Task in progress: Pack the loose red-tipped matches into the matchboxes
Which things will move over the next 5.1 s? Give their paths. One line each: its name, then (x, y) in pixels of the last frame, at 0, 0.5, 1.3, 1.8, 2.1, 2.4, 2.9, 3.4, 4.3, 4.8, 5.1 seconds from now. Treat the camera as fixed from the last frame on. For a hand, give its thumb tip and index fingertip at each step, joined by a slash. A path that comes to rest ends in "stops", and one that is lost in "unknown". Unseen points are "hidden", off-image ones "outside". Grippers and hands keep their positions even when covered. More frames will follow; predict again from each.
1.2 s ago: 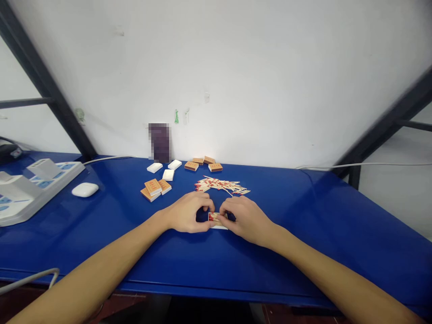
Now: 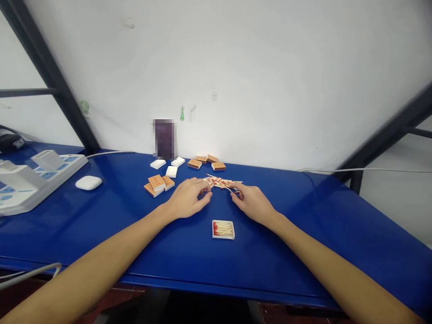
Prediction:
left hand: (210, 194)/(208, 196) (205, 193)/(207, 190) (206, 194)/(210, 192) (205, 193)/(212, 190) (206, 194)/(210, 194) (206, 194)/(213, 194) (210, 197)/(214, 196) (213, 202)/(217, 204) (216, 202)/(215, 200) (213, 201)/(215, 199) (212, 197)/(215, 190)
right hand: (233, 194)/(228, 187) (229, 200)/(223, 197) (229, 201)/(222, 198) (229, 202)/(222, 197) (229, 201)/(222, 197) (229, 201)/(220, 193) (220, 190)/(216, 189) (223, 188)/(220, 191) (223, 191)/(216, 191) (223, 193)/(214, 193) (217, 199)/(212, 195)

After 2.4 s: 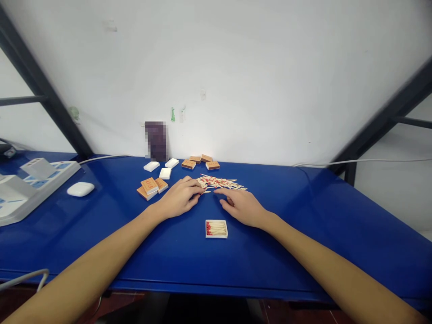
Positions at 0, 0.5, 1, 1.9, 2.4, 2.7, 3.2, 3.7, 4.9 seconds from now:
left hand: (199, 195)/(206, 195) (203, 198)/(208, 196) (206, 202)/(211, 204) (209, 202)/(208, 200) (206, 201)/(209, 199) (205, 197)/(208, 190) (189, 189)/(197, 185) (190, 191)/(198, 187) (191, 191)/(199, 189)
right hand: (222, 201)/(214, 193) (214, 190)/(210, 189) (216, 187)/(213, 191) (217, 191)/(210, 191) (216, 193)/(208, 193) (210, 199)/(206, 195) (212, 199)/(207, 197) stops

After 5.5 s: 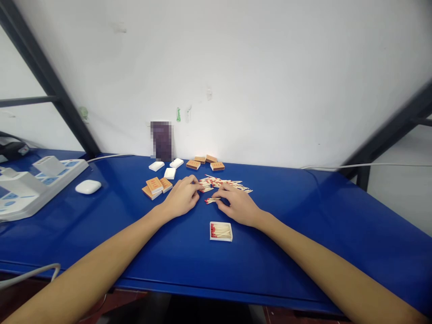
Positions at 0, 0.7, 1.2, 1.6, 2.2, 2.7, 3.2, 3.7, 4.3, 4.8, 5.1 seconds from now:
left hand: (196, 192)/(205, 191) (198, 193)/(207, 192) (198, 193)/(206, 192) (199, 197)/(210, 195) (200, 199)/(212, 196) (209, 206)/(213, 195) (210, 202)/(214, 199) (209, 201)/(214, 203) (212, 203)/(214, 204) stops

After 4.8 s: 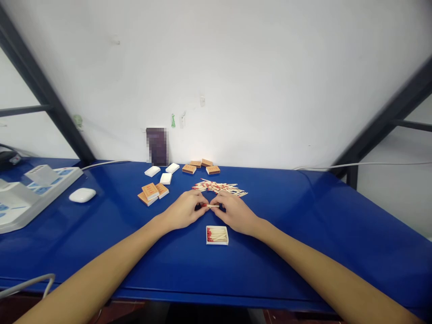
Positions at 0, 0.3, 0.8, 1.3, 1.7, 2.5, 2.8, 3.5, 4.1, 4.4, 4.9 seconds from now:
open white matchbox tray: (217, 235) (217, 235) (217, 235) (217, 235) (220, 241) (216, 227) (213, 218) (213, 217) (214, 221) (216, 221) (213, 218)
bunch of red-tipped matches: (212, 206) (213, 205) (216, 208) (220, 226) (221, 232) (219, 225) hidden hidden hidden hidden hidden
left hand: (209, 207)/(210, 210) (209, 207)/(210, 210) (212, 210)/(213, 212) (217, 230)/(217, 232) (218, 237)/(213, 238) (214, 238)/(213, 227) (211, 225)/(213, 216) (212, 226)/(213, 216) (212, 227)/(212, 216) (212, 230)/(212, 219) (212, 225)/(212, 214)
right hand: (213, 207)/(211, 209) (213, 206)/(211, 209) (216, 209)/(215, 213) (225, 228)/(226, 233) (226, 235)/(227, 238) (223, 229)/(222, 229) (220, 216)/(218, 218) (220, 204)/(218, 211) (222, 217)/(220, 219) (223, 215)/(221, 218) (223, 217)/(217, 218)

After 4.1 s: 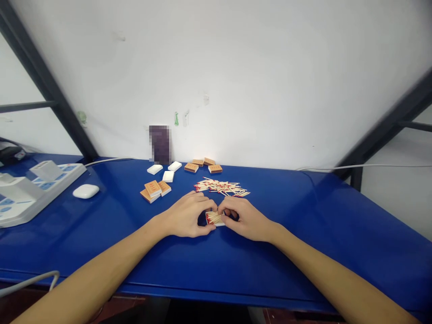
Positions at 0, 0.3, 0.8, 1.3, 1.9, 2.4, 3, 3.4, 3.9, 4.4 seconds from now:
open white matchbox tray: (215, 219) (217, 219) (215, 216) (215, 218) (215, 214) (218, 213) (221, 211) (220, 214) (219, 210) (218, 217)
left hand: (214, 225)/(214, 214) (214, 228)/(213, 217) (214, 223)/(213, 212) (214, 224)/(213, 213) (204, 198)/(206, 198) (205, 202)/(205, 204) (207, 202)/(207, 204) (201, 205)/(200, 208) (201, 201)/(198, 205) (215, 213)/(214, 216)
right hand: (224, 215)/(221, 218) (225, 213)/(223, 216) (225, 216)/(219, 216) (226, 214)/(219, 215) (219, 223)/(212, 208) (222, 220)/(218, 212) (225, 219)/(222, 213) (224, 221)/(221, 214) (223, 218)/(223, 212) (217, 225)/(219, 216)

